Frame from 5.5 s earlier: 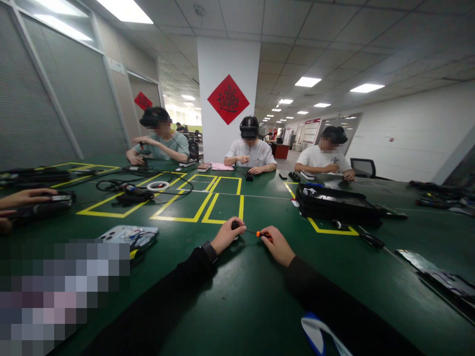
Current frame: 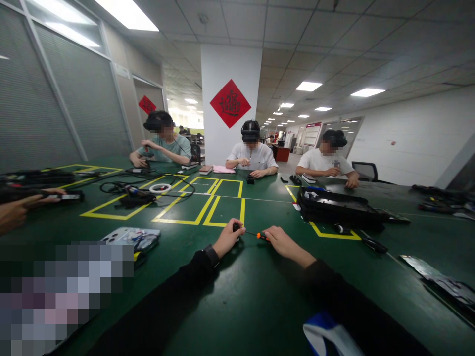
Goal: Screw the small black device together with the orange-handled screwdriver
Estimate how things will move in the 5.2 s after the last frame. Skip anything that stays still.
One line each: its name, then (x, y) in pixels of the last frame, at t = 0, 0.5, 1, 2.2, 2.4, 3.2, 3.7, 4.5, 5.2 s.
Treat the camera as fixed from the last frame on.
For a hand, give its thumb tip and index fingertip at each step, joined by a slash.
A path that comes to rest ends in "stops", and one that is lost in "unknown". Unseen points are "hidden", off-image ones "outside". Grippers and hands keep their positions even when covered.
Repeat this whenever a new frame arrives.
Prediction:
right hand: (265, 231)/(261, 237) (263, 240)/(261, 237) (265, 241)/(262, 236) (265, 242)/(261, 235) (267, 239)/(261, 237) stops

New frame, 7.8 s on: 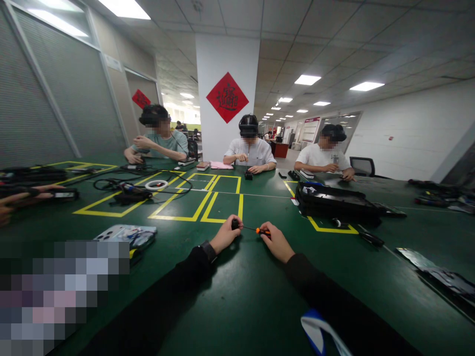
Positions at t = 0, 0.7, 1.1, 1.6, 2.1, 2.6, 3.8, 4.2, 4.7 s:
left hand: (238, 232)/(242, 223) (243, 223)/(242, 224) (242, 221)/(242, 224) (242, 231)/(243, 224) (239, 233)/(242, 225) (244, 230)/(242, 224) stops

